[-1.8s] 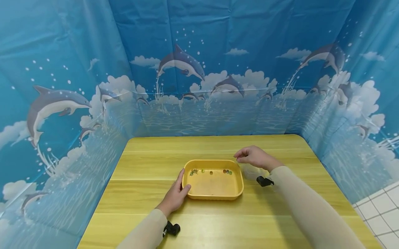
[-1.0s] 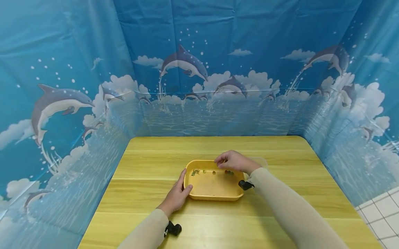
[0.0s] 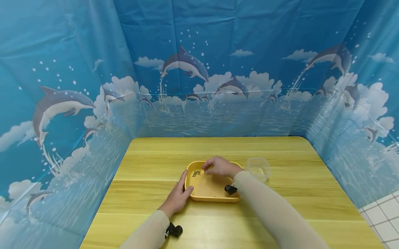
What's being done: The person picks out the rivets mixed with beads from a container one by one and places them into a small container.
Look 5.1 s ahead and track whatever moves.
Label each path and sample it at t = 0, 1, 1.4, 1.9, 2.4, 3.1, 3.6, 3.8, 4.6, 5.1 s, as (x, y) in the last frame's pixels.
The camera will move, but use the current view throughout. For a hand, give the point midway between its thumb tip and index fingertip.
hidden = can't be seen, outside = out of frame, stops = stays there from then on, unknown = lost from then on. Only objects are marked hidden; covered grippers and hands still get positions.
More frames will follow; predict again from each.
right hand: (210, 171) (206, 177) (205, 176) (205, 176) (203, 180) stops

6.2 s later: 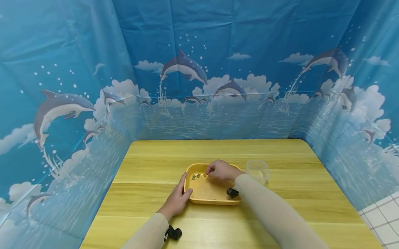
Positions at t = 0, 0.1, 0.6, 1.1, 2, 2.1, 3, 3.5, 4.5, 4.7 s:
small metal rivet: (206, 175) (208, 174) (217, 167) (232, 162) (256, 163) (257, 163) (258, 164) hidden hidden hidden
right hand: (214, 176) (215, 175) (224, 168) (239, 161) (264, 163) (264, 164) (264, 165) (258, 162) (216, 168) (211, 170)

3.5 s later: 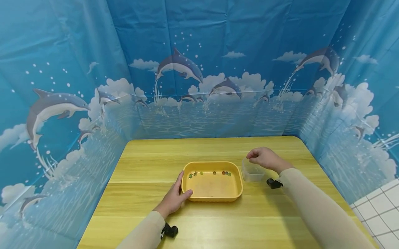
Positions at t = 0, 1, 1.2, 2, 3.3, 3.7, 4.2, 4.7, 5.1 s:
right hand: (254, 159) (212, 166) (207, 168) (197, 177) (195, 180) stops

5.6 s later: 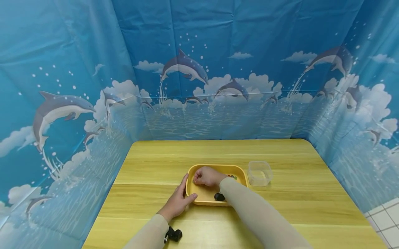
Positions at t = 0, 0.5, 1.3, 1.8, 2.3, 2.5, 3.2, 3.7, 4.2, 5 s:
small metal rivet: (195, 183) (198, 178) (211, 167) (222, 161) (238, 158) (245, 157) (262, 159) stops
right hand: (201, 183) (205, 179) (217, 167) (229, 162) (245, 158) (252, 157) (268, 159) stops

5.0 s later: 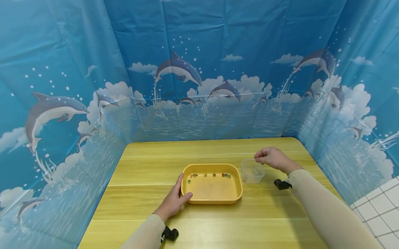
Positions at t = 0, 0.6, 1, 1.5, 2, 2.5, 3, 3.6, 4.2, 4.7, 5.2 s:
right hand: (260, 160) (256, 158) (251, 158) (242, 159) (232, 161) (222, 164) (214, 166) (203, 171) (198, 175) stops

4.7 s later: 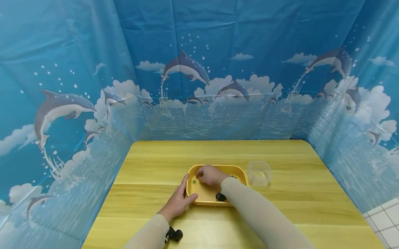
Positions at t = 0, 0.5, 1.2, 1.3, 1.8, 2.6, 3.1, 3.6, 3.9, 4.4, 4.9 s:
right hand: (202, 178) (203, 178) (204, 180) (204, 180) (204, 183) (206, 184) stops

